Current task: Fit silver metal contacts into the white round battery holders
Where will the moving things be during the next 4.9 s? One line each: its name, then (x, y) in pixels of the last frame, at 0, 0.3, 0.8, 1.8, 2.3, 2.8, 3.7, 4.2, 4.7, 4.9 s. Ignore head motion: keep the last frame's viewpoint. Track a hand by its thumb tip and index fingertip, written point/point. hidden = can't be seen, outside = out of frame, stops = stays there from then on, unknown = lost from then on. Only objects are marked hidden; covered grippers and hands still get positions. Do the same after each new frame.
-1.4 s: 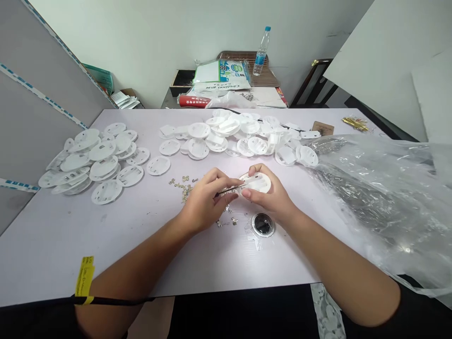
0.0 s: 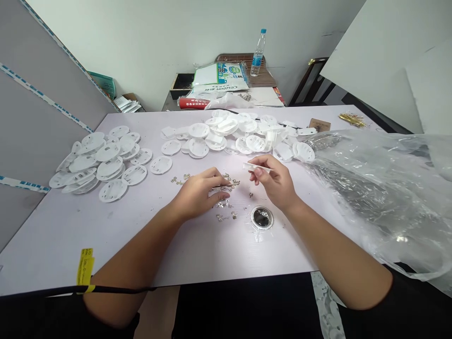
white round battery holder: (257, 168) (254, 167) (253, 169) (238, 184) (237, 183) (236, 188) (239, 186) (241, 191) (241, 188) (245, 187)
thin dark metal tool: (222, 187) (225, 194) (228, 192) (216, 178) (216, 181) (218, 184) (217, 182) (215, 177) (214, 179) (217, 181)
left hand: (228, 193)/(230, 187) (227, 202)/(228, 199) (222, 198)/(223, 203) (225, 182)/(221, 183) (224, 186)/(222, 186) (226, 188)/(225, 189) (228, 186)/(225, 187) (230, 192)/(222, 191) (234, 189)/(227, 187) (225, 183)/(226, 177)
right hand: (253, 169)/(249, 166) (248, 172)/(250, 164) (247, 173)/(248, 165) (238, 195)/(236, 177) (238, 192)/(234, 177) (240, 193)/(233, 183) (239, 195)/(237, 183) (237, 205)/(241, 187) (237, 200)/(240, 184) (246, 196)/(239, 180)

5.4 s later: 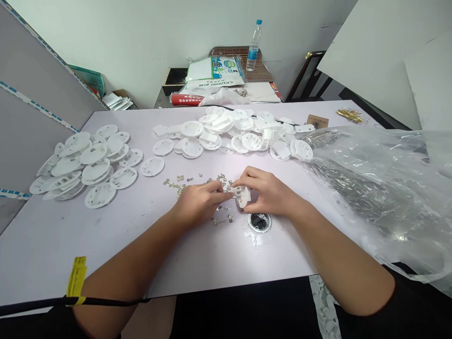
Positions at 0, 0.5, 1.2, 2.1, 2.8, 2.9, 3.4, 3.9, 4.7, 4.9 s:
white round battery holder: (243, 196) (242, 196) (245, 196) (240, 180) (232, 190) (230, 190) (79, 146) (71, 159) stops
white round battery holder: (163, 147) (163, 147) (163, 147) (163, 147) (163, 147) (163, 147) (163, 147) (160, 147) (237, 177) (249, 165)
thin dark metal tool: (227, 193) (227, 194) (229, 194) (220, 187) (206, 187) (204, 187) (96, 128) (151, 149) (222, 194) (218, 186)
left hand: (218, 196)/(232, 197) (215, 196)/(230, 197) (210, 199)/(229, 199) (230, 190)/(229, 180) (227, 197)/(212, 197) (226, 195)/(211, 198) (109, 131)/(100, 135) (158, 146)/(148, 147) (227, 189)/(232, 181) (219, 188)/(226, 185)
right hand: (247, 201)/(233, 189) (247, 202)/(232, 188) (247, 203)/(240, 197) (240, 180)/(241, 180) (230, 193)/(242, 203) (228, 196)/(243, 203) (256, 162)/(257, 154) (255, 163)/(257, 151) (246, 174)/(236, 174) (249, 167)/(248, 169)

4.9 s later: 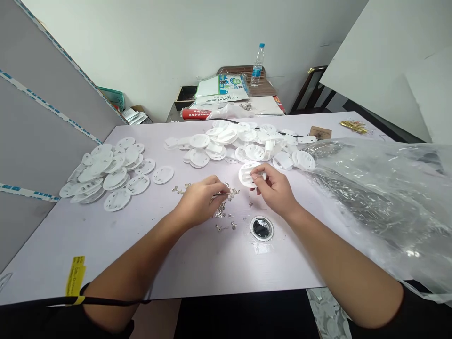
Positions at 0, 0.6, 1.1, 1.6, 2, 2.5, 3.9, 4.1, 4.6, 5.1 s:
white round battery holder: (251, 174) (254, 173) (253, 174) (246, 180) (238, 187) (235, 188) (230, 190) stops
thin dark metal tool: (222, 194) (225, 214) (236, 220) (218, 195) (210, 186) stops
left hand: (223, 195)/(230, 193) (230, 222)/(233, 218) (235, 217)/(233, 220) (226, 197)/(223, 199) (220, 189)/(222, 190) (221, 190)/(220, 186) (221, 191)/(218, 190) (218, 192)/(218, 189) (220, 191)/(218, 190) (224, 186)/(218, 187)
right hand: (251, 177)/(251, 179) (256, 175)/(253, 172) (254, 174)/(254, 161) (246, 179)/(245, 166) (240, 189)/(237, 173) (239, 192)/(234, 176) (234, 199)/(226, 182) (235, 197)/(227, 180) (234, 200)/(226, 182) (235, 197)/(229, 177)

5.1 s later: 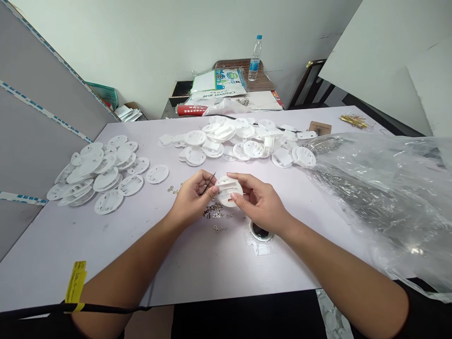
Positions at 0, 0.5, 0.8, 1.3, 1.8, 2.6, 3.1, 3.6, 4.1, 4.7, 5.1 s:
white round battery holder: (228, 191) (229, 192) (228, 192) (230, 189) (238, 200) (242, 202) stops
thin dark metal tool: (208, 183) (209, 182) (210, 183) (209, 182) (220, 186) (227, 197) stops
left hand: (221, 185)/(216, 186) (221, 188)/(216, 188) (223, 187)/(216, 188) (222, 188)/(217, 187) (230, 195)/(223, 195) (212, 202)/(232, 198) (212, 201)/(233, 197) (212, 201)/(233, 198) (212, 203)/(231, 201) stops
right hand: (233, 197)/(226, 176) (234, 198)/(227, 176) (233, 199)/(226, 175) (236, 193)/(229, 171) (224, 222)/(226, 176) (238, 210)/(238, 198) stops

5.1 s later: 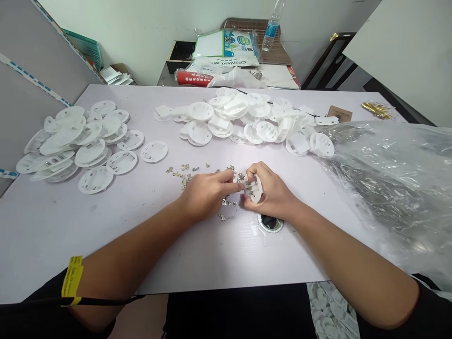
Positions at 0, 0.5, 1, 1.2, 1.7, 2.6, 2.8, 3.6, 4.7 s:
white round battery holder: (254, 188) (252, 189) (260, 179) (256, 180) (246, 170) (263, 166) (264, 158) (248, 173) (250, 169)
thin dark metal tool: (236, 186) (237, 187) (232, 178) (231, 183) (217, 172) (225, 178) (235, 202) (219, 176) (241, 207)
left hand: (218, 188)/(238, 191) (219, 190)/(237, 193) (230, 184)/(240, 177) (239, 187)/(242, 184) (236, 182)/(231, 179) (238, 190)/(236, 183) (235, 204)/(237, 202) (223, 178)/(228, 176) (229, 210)/(231, 214)
right hand: (246, 197)/(251, 183) (244, 197)/(250, 183) (243, 192)/(255, 172) (245, 184)/(252, 170) (252, 173)/(247, 185) (260, 168)/(257, 166) (260, 166)/(262, 154) (250, 187)/(245, 165) (254, 181)/(247, 163)

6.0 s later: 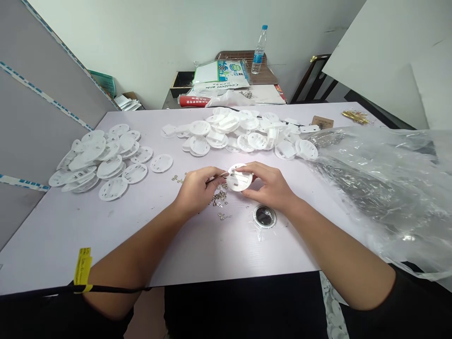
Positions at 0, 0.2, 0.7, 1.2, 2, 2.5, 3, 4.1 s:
white round battery holder: (239, 177) (239, 179) (235, 182) (235, 182) (242, 187) (244, 189) stops
thin dark metal tool: (215, 177) (216, 179) (218, 179) (217, 180) (210, 175) (219, 181) (232, 191) (231, 191)
left hand: (223, 178)/(228, 175) (225, 182)/(225, 180) (225, 182)/(224, 183) (226, 182)/(225, 184) (232, 190)/(220, 188) (226, 185)/(226, 182) (217, 192)/(231, 196) (214, 194)/(228, 198)
right hand: (244, 189)/(236, 173) (242, 190)/(234, 175) (241, 189)/(232, 178) (241, 191)/(233, 180) (240, 203)/(243, 184) (246, 197)/(241, 189) (249, 200)/(246, 196) (248, 201)/(248, 197)

